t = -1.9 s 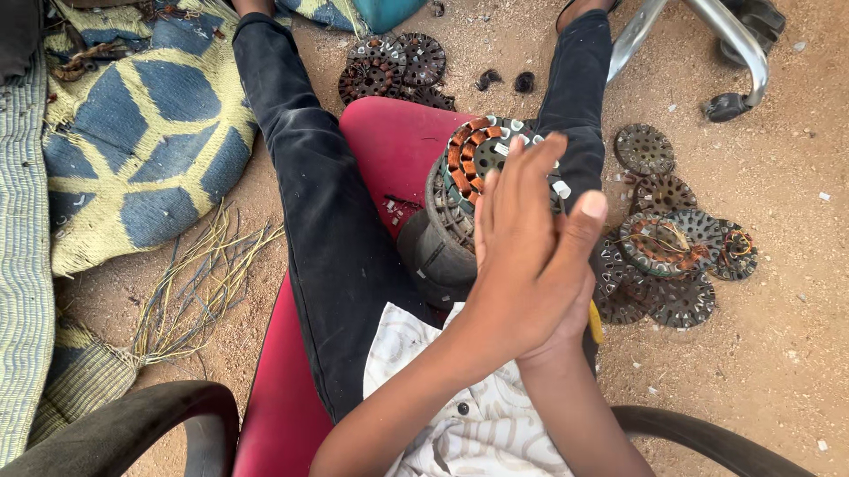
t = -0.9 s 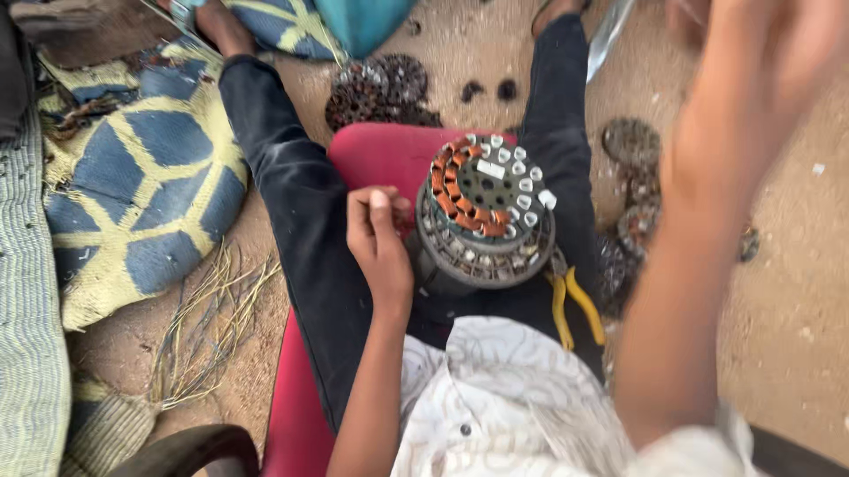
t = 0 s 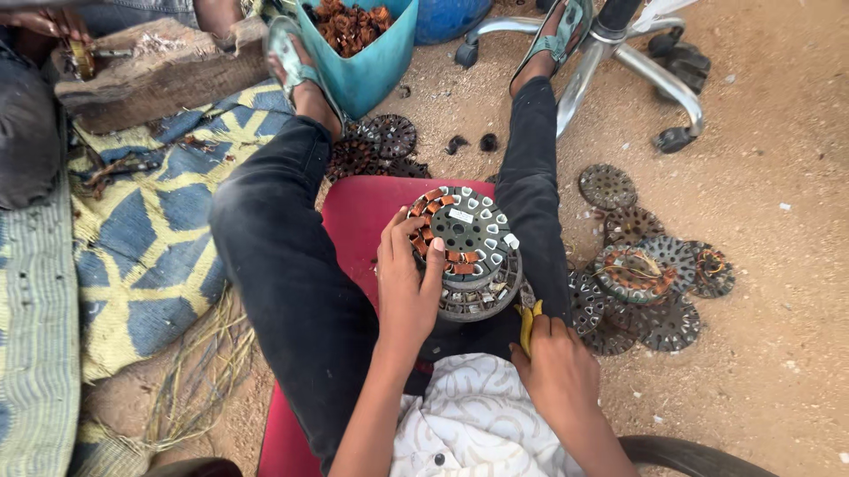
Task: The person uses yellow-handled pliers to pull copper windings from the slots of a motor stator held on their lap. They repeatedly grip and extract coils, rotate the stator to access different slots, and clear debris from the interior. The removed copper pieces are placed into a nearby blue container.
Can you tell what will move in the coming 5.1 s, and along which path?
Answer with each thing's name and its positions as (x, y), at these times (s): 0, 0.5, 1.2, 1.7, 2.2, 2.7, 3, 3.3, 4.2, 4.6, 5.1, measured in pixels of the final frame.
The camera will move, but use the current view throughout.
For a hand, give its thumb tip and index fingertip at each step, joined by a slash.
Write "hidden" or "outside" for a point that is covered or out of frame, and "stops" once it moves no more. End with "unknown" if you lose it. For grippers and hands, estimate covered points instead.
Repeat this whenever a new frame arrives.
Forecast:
yellow-handled pliers: (529, 315) (551, 302) (524, 315) (530, 294) (513, 293) (515, 296) (526, 318) (519, 325) (538, 303) (533, 297) (527, 298)
left hand: (438, 240)/(421, 220) (434, 242)/(408, 206) (429, 239)/(413, 204) (429, 242)/(412, 212) (447, 246)/(428, 202) (487, 252)/(498, 231) (471, 194)/(480, 182) (486, 213)/(469, 187) (449, 208)/(442, 192) (496, 230)/(500, 204) (505, 298)/(501, 258)
right hand: (514, 348)/(541, 335) (560, 321)/(578, 323) (544, 336)/(547, 313) (545, 308)/(545, 294) (520, 309)/(527, 299) (530, 308)/(533, 297) (544, 334)/(549, 324) (537, 336)/(542, 328) (542, 311)/(549, 305) (544, 304)/(551, 296) (538, 309)/(547, 304)

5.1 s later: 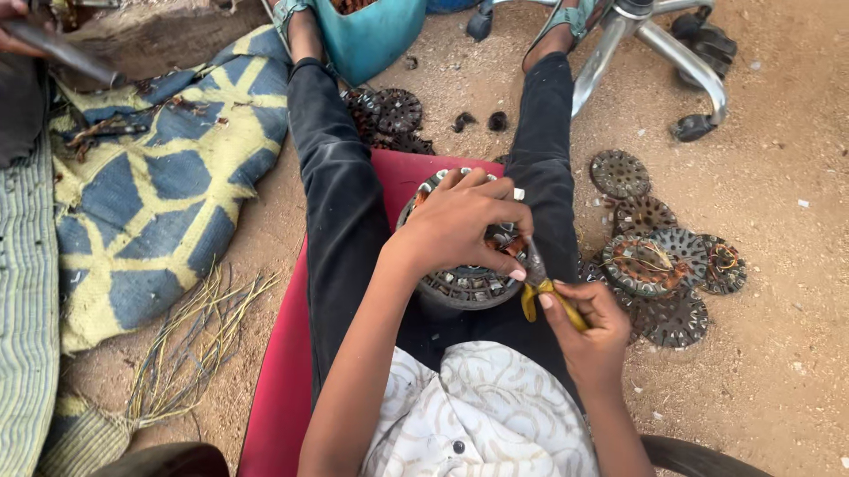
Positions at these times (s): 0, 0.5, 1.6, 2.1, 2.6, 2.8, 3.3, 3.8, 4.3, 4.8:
yellow-handled pliers: (541, 286) (535, 289) (541, 319) (548, 301) (552, 291) (553, 288) (536, 282) (524, 287) (521, 292) (538, 295)
left hand: (516, 285)/(514, 242) (523, 281)/(519, 240) (479, 174)/(491, 162) (500, 292)/(499, 236) (501, 291)/(498, 237) (505, 284)/(498, 237) (503, 273)/(492, 237) (500, 272)/(502, 238) (502, 272)/(492, 236) (505, 261)/(472, 233)
right hand: (548, 298)/(557, 293) (525, 299)/(530, 281) (543, 339)/(555, 308) (558, 325)/(562, 292) (565, 310)/(569, 289) (561, 310)/(570, 288) (543, 296)/(549, 277) (515, 301)/(531, 283) (509, 300)/(520, 284) (525, 302)/(529, 296)

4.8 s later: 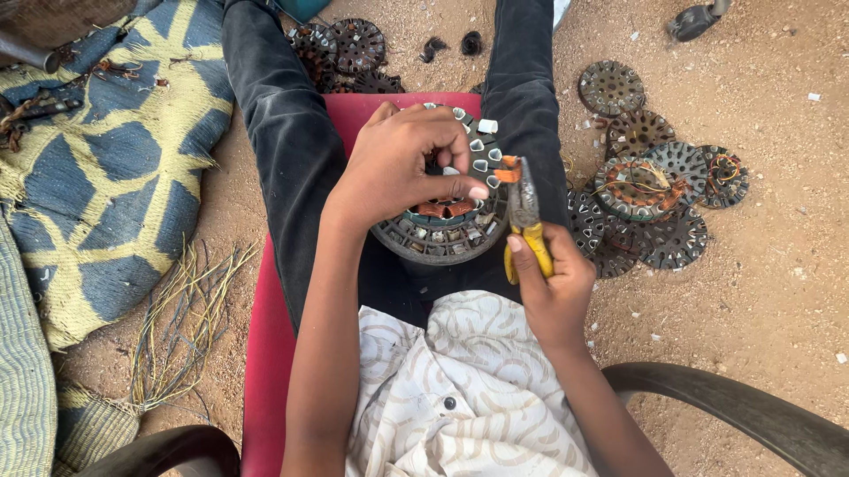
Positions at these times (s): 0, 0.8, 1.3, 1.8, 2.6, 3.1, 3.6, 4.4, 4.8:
yellow-handled pliers: (527, 231) (543, 242) (520, 269) (525, 266) (523, 253) (514, 246) (516, 236) (499, 271) (493, 244)
round stator with copper coils and white slots: (444, 164) (427, 160) (444, 164) (446, 165) (444, 163) (441, 162) (439, 163) (438, 162) (446, 163)
bunch of copper coil pieces: (505, 170) (508, 176) (411, 91) hidden hidden hidden hidden (399, 75) (420, 96)
left hand: (484, 199)/(446, 173) (558, 185)/(547, 150) (435, 78)/(426, 76) (428, 104)/(420, 100) (415, 100)/(406, 98) (408, 104)/(392, 99) (407, 104)/(392, 99) (430, 48)/(406, 60) (425, 100)/(410, 88)
right hand: (513, 240)/(518, 233) (530, 254)/(535, 243) (518, 290)/(525, 262) (532, 291)/(536, 260) (519, 271)/(527, 243) (506, 259)/(514, 229) (497, 241)/(512, 234) (504, 290)/(514, 258) (486, 260)/(508, 235)

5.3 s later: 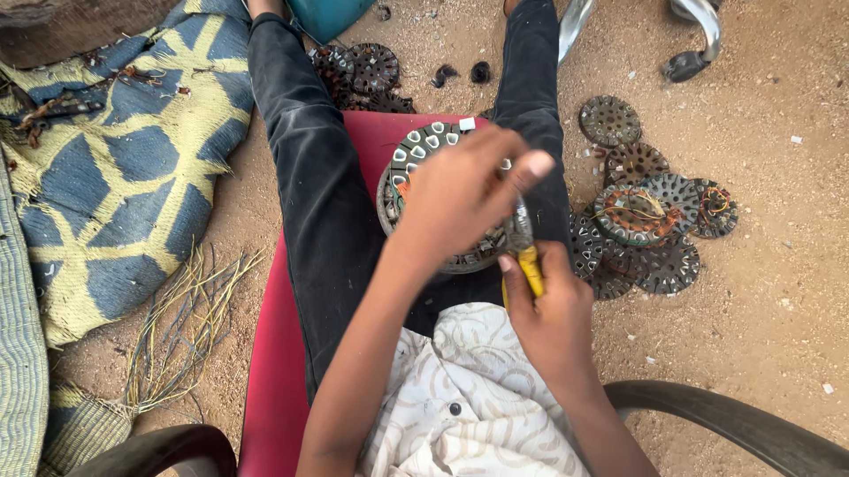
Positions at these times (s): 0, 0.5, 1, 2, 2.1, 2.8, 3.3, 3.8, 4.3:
yellow-handled pliers: (525, 252) (539, 254) (545, 245) (520, 224) (512, 221) (523, 259) (498, 234) (505, 244) (502, 268)
round stator with copper coils and white slots: (438, 172) (438, 172) (456, 184) (448, 183) (446, 182) (458, 183) (458, 186) (448, 180) (448, 180)
bunch of copper coil pieces: (467, 141) (492, 168) (458, 128) (482, 167) (472, 163) (460, 131) (461, 130) (485, 152) (461, 182)
left hand: (540, 163)/(519, 161) (521, 127)/(500, 155) (484, 117)/(472, 124) (528, 183)/(506, 161) (528, 182)/(498, 160) (513, 128)/(477, 127) (511, 119)/(469, 139) (533, 123)/(501, 139) (498, 139)/(482, 176)
right hand: (504, 257)/(523, 255) (531, 283)/(530, 256) (553, 271)/(550, 231) (503, 235)/(509, 238) (499, 238)/(504, 234) (529, 281)/(533, 253) (493, 251)/(505, 241) (491, 248)/(516, 262) (486, 268)/(505, 277)

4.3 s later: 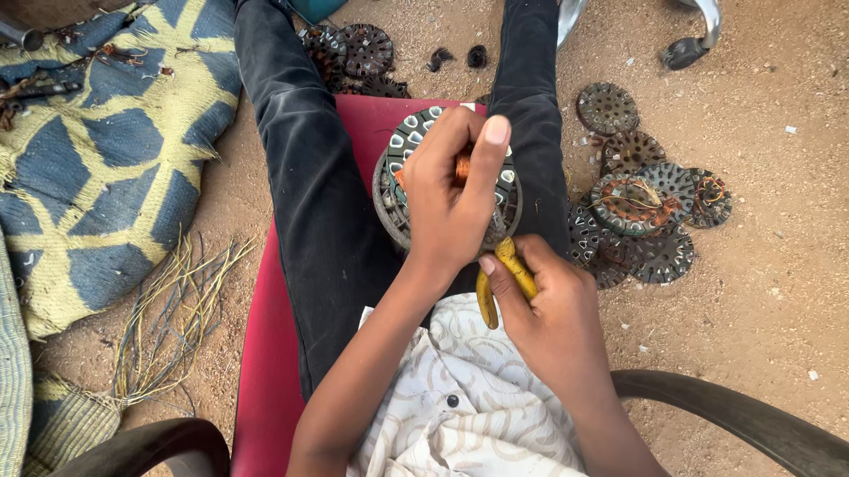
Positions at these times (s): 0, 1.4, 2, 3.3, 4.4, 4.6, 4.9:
yellow-handled pliers: (501, 258) (592, 205) (551, 276) (535, 251) (521, 239) stops
round stator with copper coils and white slots: (446, 162) (446, 162) (446, 162) (458, 175) stops
bunch of copper coil pieces: (462, 170) (332, 208) (408, 111) (454, 141) stops
left hand: (501, 125)/(483, 163) (289, 145)/(331, 162) (446, 87)/(431, 119) (494, 127)/(468, 132) (492, 129)/(467, 133) (492, 129)/(467, 136) (495, 120)/(468, 125)
right hand: (485, 258)/(504, 267) (573, 218)/(570, 215) (559, 296)/(565, 279) (540, 262)/(551, 255) (501, 249)/(528, 247) (505, 245)/(523, 246) (510, 240)/(518, 248)

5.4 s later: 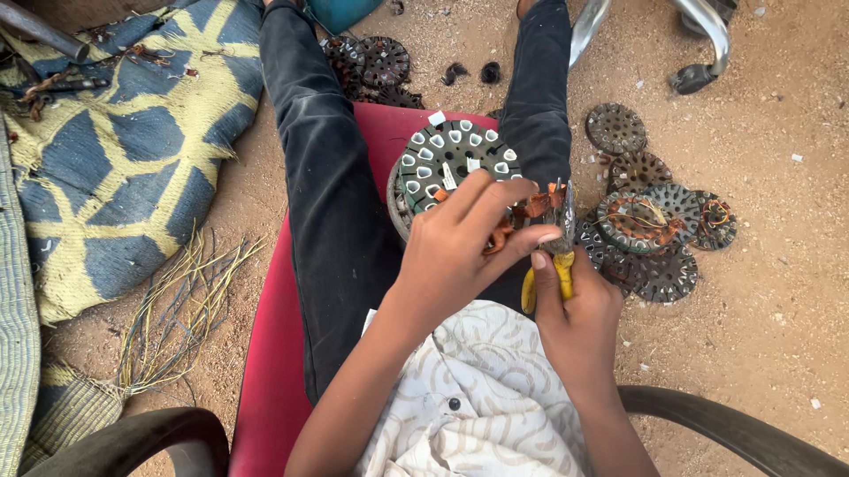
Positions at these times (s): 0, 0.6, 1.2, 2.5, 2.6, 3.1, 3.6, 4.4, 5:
yellow-handled pliers: (557, 254) (532, 281) (484, 286) (541, 255) (539, 255) (537, 247) (496, 220) (496, 257) (503, 276)
bunch of copper coil pieces: (503, 231) (424, 213) (438, 217) (416, 101) (421, 104) (432, 107) (440, 118) (439, 181) (379, 94)
left hand: (548, 239)/(523, 197) (395, 163)/(421, 190) (422, 176)/(443, 175) (442, 79)/(435, 104) (447, 80)/(436, 101) (454, 84)/(442, 96) (469, 95)/(451, 111) (398, 122)/(436, 148) (412, 50)/(412, 92)
right hand: (539, 256)/(544, 266) (512, 287)/(511, 291) (482, 318)/(495, 273) (554, 285)/(553, 245) (553, 281)/(553, 243) (555, 261)/(546, 233) (494, 238)/(510, 221) (486, 278)/(495, 260) (504, 298)/(510, 266)

